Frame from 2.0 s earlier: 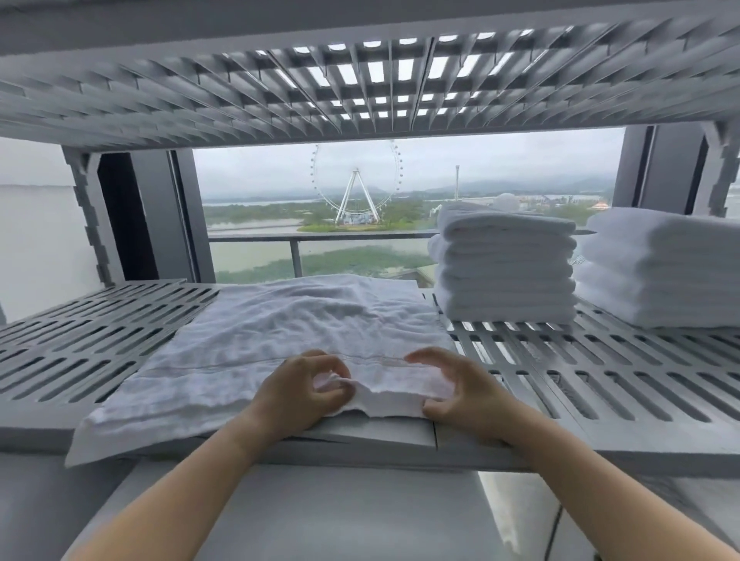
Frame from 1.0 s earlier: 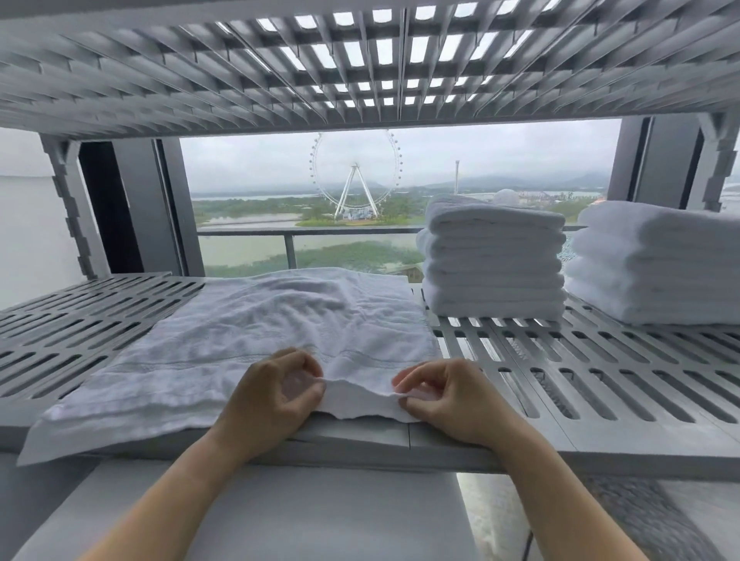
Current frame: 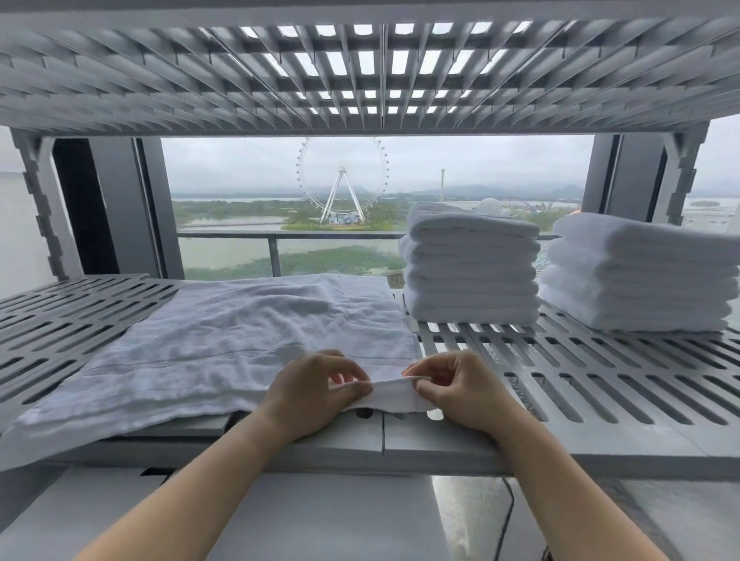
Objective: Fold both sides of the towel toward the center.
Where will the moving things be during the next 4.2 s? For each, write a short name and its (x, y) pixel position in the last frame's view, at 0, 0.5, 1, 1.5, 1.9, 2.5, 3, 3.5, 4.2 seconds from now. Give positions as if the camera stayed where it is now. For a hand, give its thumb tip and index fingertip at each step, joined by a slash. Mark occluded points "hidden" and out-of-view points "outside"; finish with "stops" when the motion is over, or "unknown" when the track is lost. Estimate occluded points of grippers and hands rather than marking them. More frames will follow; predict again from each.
left hand: (372, 387)/(367, 388) (367, 391)/(370, 381) (381, 405)/(373, 397) (380, 392)/(382, 382) (382, 390)/(383, 389) (380, 406)/(376, 401) (390, 410)/(384, 400) (376, 404)/(373, 400) (210, 398)/(213, 386)
right hand: (413, 383)/(404, 382) (420, 373)/(418, 372) (426, 406)/(411, 393) (424, 409)/(419, 387) (430, 402)/(425, 392) (440, 406)/(446, 408) (424, 399)/(432, 405) (385, 406)/(388, 403) (232, 398)/(239, 384)

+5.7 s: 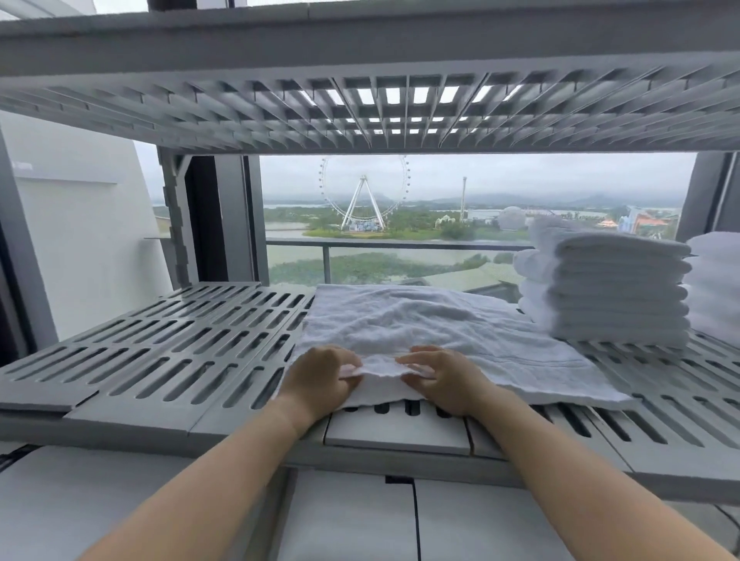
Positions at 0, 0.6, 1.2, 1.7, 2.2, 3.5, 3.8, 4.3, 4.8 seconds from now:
white towel: (434, 338) (429, 345) (408, 349) (413, 354) (409, 352) (426, 351) (437, 352) (448, 355) (450, 360)
left hand: (360, 371)/(363, 359) (309, 402)/(297, 362) (295, 409)/(278, 380) (285, 404)/(283, 402) (282, 427)/(286, 395) (346, 414)/(350, 395) (390, 408)/(388, 409) (421, 419)/(413, 409) (443, 437)/(429, 415)
right hand: (400, 374)/(393, 357) (329, 378)/(321, 371) (298, 385)/(304, 377) (299, 371)/(306, 369) (294, 410)/(299, 409) (424, 386)/(421, 381) (420, 400)/(425, 402) (429, 406)/(428, 403) (442, 418)/(448, 420)

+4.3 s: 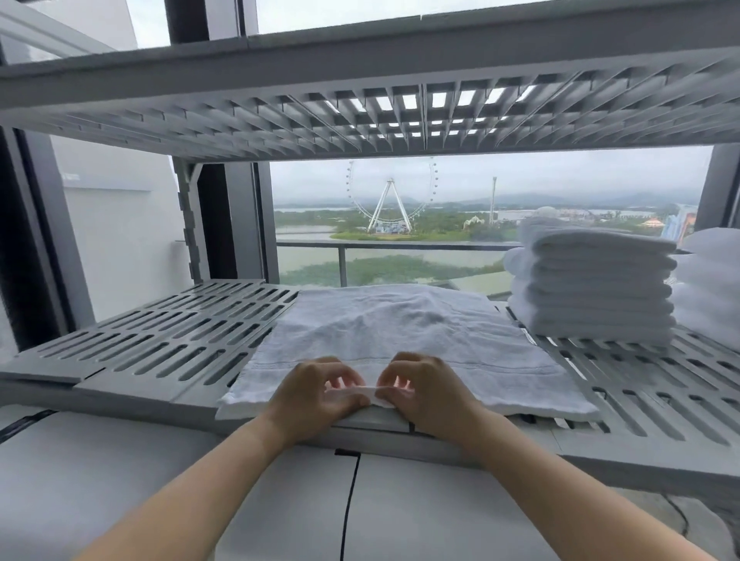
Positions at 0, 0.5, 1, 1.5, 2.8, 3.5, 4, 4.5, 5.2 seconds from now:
white towel: (399, 342) (398, 346) (404, 345) (406, 342) (429, 346) (438, 350) (434, 350) (443, 348) (448, 340)
left hand: (370, 399)/(364, 390) (383, 414)/(375, 395) (386, 390)/(385, 375) (414, 391)/(415, 383) (511, 397)/(510, 391) (557, 402)/(552, 403) (535, 409)/(530, 401) (478, 402)/(454, 383) (437, 393)/(399, 380)
right hand: (376, 387)/(378, 385) (387, 399)/(394, 401) (440, 412)/(433, 396) (466, 389)/(469, 392) (527, 412)/(529, 400) (577, 414)/(588, 382) (578, 391)/(592, 387) (503, 395)/(495, 382) (510, 374)/(534, 373)

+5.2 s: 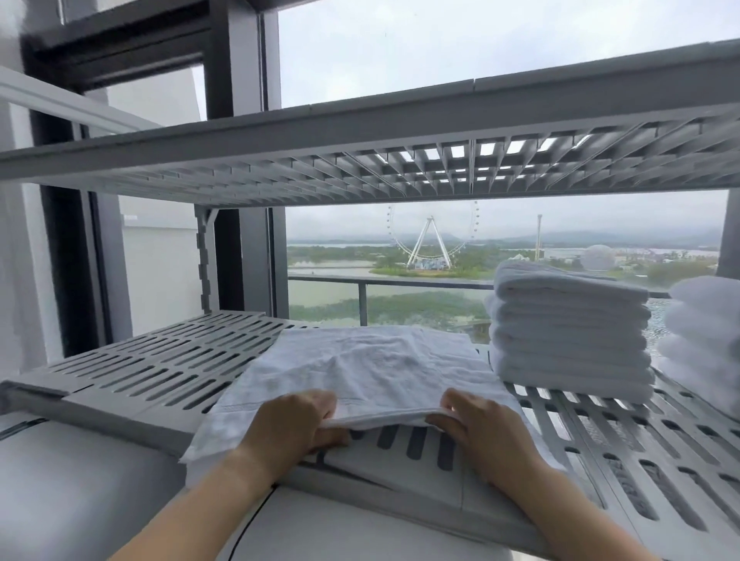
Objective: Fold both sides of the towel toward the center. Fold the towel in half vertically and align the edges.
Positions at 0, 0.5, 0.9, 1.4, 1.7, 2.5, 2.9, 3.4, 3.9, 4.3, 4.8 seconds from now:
white towel: (370, 379) (355, 407) (250, 503) hidden hidden outside (308, 528) (356, 400) (364, 418) (372, 407) (384, 406)
left hand: (354, 431)/(319, 416) (301, 459)/(271, 445) (57, 544)/(86, 495) unknown
right hand: (426, 418)/(453, 420) (413, 441)/(457, 465) (332, 508)/(348, 489) outside unknown

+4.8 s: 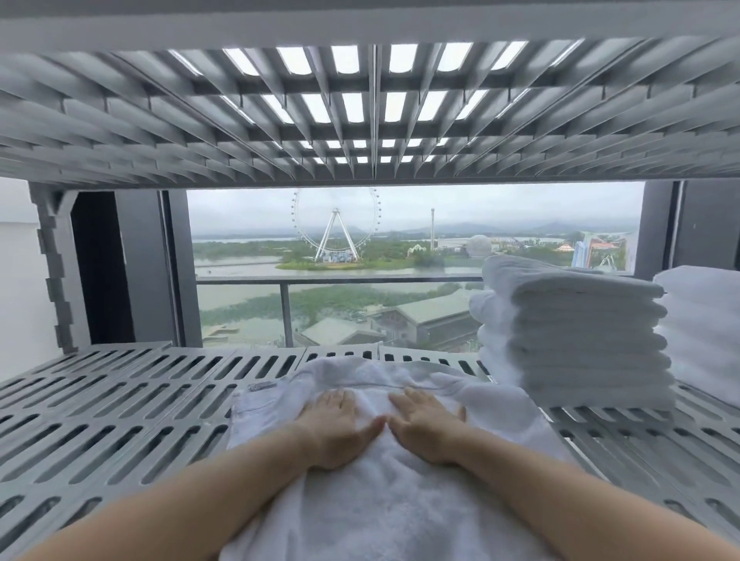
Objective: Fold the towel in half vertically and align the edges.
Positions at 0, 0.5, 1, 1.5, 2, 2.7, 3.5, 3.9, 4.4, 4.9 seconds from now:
white towel: (387, 468) (391, 503) (396, 560) (382, 514) (386, 492) (349, 489) (355, 491) (366, 478) (368, 480) (359, 468)
left hand: (378, 417)/(347, 389) (385, 450)/(379, 418) (350, 513)/(331, 465) (254, 416)/(278, 404) (253, 420)/(278, 412) (227, 387)/(259, 388) (309, 429)/(328, 405) (404, 412)/(406, 395) (415, 401)/(410, 387) (431, 416)/(426, 391)
right hand: (384, 414)/(389, 392) (396, 428)/(392, 401) (361, 479)/(355, 445) (292, 430)/(301, 405) (275, 411)/(297, 385) (262, 432)/(275, 404) (342, 413)/(362, 392) (400, 414)/(410, 393) (454, 390)/(447, 388) (458, 396)/(444, 384)

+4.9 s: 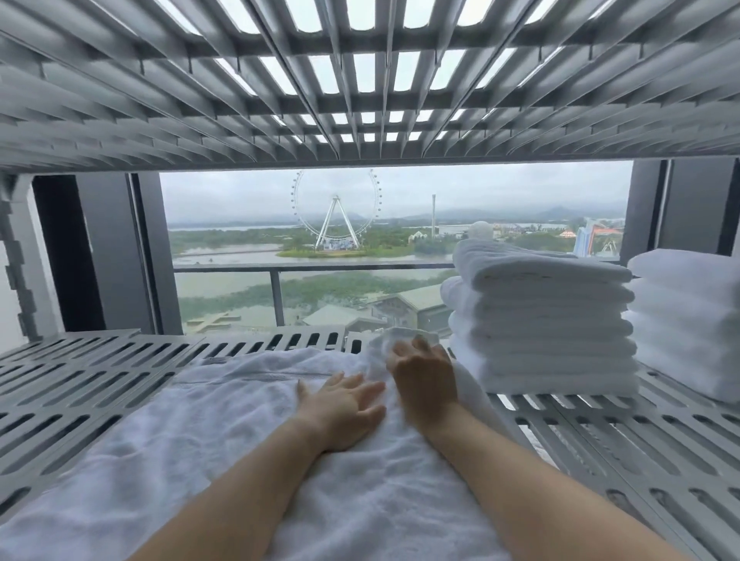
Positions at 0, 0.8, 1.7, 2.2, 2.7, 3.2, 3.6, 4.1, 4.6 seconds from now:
white towel: (306, 457) (316, 504) (316, 504) (310, 522) (289, 524) (305, 456) (303, 447) (300, 446) (268, 471)
left hand: (385, 404)/(385, 378) (363, 416)/(361, 389) outside outside outside (125, 431)/(161, 425) (233, 415)/(226, 431) (259, 408)/(241, 423) (225, 525)/(274, 454)
right hand: (415, 383)/(401, 371) (380, 400)/(384, 378) outside outside outside (383, 420)/(369, 431) (370, 400)/(387, 424) (368, 393)/(406, 415) (314, 502)/(307, 446)

